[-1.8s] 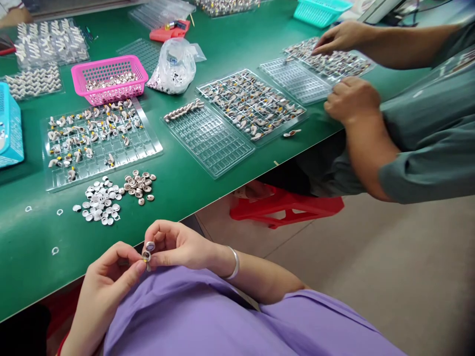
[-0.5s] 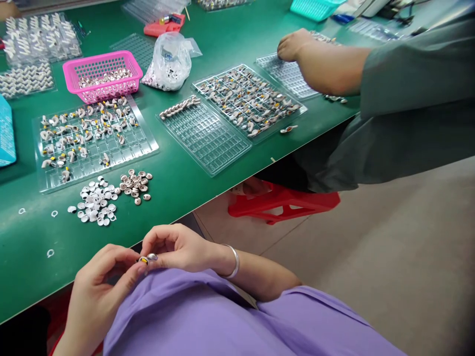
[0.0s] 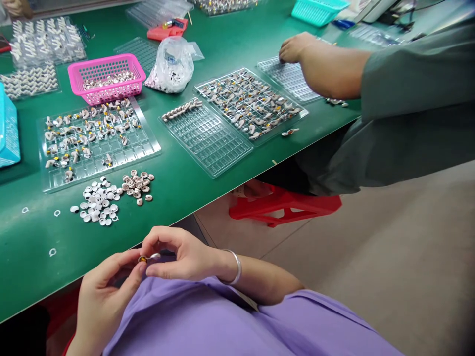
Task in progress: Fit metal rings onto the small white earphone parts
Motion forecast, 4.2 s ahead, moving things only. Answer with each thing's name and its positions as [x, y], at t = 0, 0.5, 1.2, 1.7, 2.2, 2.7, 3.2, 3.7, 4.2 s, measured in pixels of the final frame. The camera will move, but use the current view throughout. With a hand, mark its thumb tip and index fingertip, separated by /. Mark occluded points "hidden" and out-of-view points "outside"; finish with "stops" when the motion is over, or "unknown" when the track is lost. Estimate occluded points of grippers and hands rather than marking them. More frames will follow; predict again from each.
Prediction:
small white earphone: [147, 258] [147, 255] [146, 254] [144, 257] [144, 256] [144, 253] stops
right hand: [145, 276]/[146, 259] [144, 263]/[144, 254] [148, 263]/[146, 258] [150, 268]/[148, 257] [152, 259]/[146, 260] [153, 254]/[148, 252] [153, 258]/[146, 259] [153, 252]/[146, 242] [152, 250]/[142, 250]

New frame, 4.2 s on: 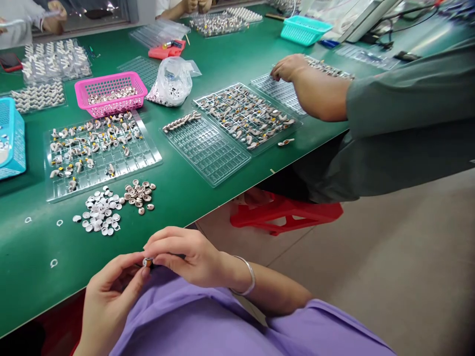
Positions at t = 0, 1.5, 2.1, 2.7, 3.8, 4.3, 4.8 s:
left hand: [149, 271]/[148, 258] [149, 271]/[147, 259] [148, 270]/[148, 259] [153, 274]/[148, 267] [150, 273]/[153, 270] stops
right hand: [155, 260]/[145, 260] [155, 264]/[146, 266] [155, 267]/[149, 270] [154, 270]/[151, 275] [154, 274]/[158, 264] [154, 269]/[150, 271] [156, 269]/[150, 273]

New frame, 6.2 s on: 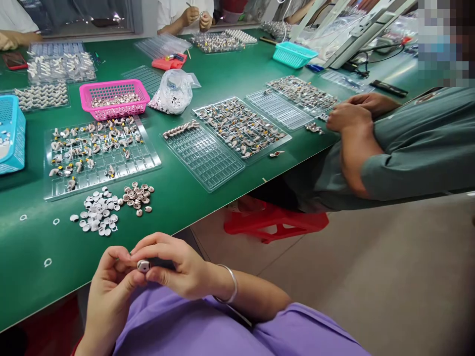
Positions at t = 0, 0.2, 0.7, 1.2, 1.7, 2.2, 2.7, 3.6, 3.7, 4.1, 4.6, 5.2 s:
left hand: [141, 269]/[129, 263] [139, 265]/[134, 261] [143, 268]/[141, 254] [144, 271]/[140, 257] [147, 274]/[144, 261] [145, 274]/[141, 258] [145, 276]/[143, 264] [140, 277]/[135, 265] [141, 278]/[136, 267] [143, 279]/[142, 269] [142, 280]/[144, 269] [141, 284]/[143, 274]
right hand: [147, 277]/[132, 263] [146, 271]/[135, 258] [151, 262]/[142, 256] [147, 265]/[145, 260] [151, 266]/[144, 261] [154, 265]/[146, 263] [160, 272]/[146, 266] [160, 272]/[145, 269] [162, 272]/[147, 270] [155, 273]/[145, 269] stops

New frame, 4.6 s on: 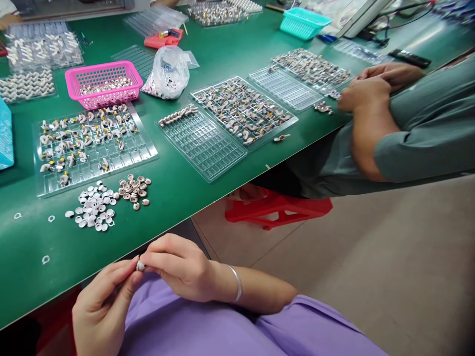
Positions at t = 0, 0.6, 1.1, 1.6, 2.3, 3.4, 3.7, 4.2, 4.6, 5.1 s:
small white earphone: [140, 265] [142, 268] [140, 266] [140, 265] [140, 261] [141, 266] [140, 271] [140, 273] [140, 271] [144, 278]
left hand: [139, 277]/[140, 266] [138, 280]/[139, 271] [139, 277]/[139, 269] [137, 275]/[135, 263] [140, 270]/[138, 259] [140, 275]/[137, 267] [138, 282]/[140, 274] [135, 287]/[138, 278] [136, 286]/[140, 277] [142, 284]/[138, 279]
right hand: [151, 269]/[139, 266] [153, 270]/[140, 268] [147, 271]/[139, 267] [141, 270]/[141, 268] [142, 264]/[142, 263] [143, 271]/[143, 270] [145, 277]/[141, 274] [145, 279]/[140, 273] [146, 277]/[140, 274] [145, 283]/[146, 282]

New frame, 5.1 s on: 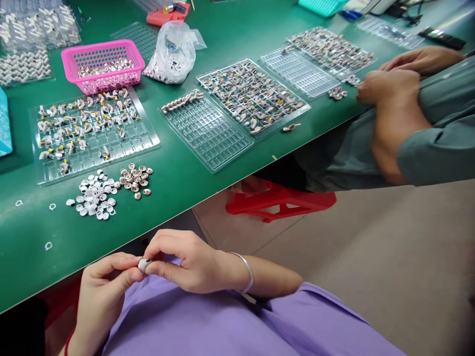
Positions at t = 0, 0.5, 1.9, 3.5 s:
small white earphone: [144, 265] [145, 264] [158, 294] [150, 268]
left hand: [142, 271]/[138, 266] [143, 273]/[140, 265] [164, 288]/[156, 299] unknown
right hand: [145, 270]/[146, 269] [149, 267]/[145, 269] [160, 297]/[162, 313] [161, 267]/[156, 276]

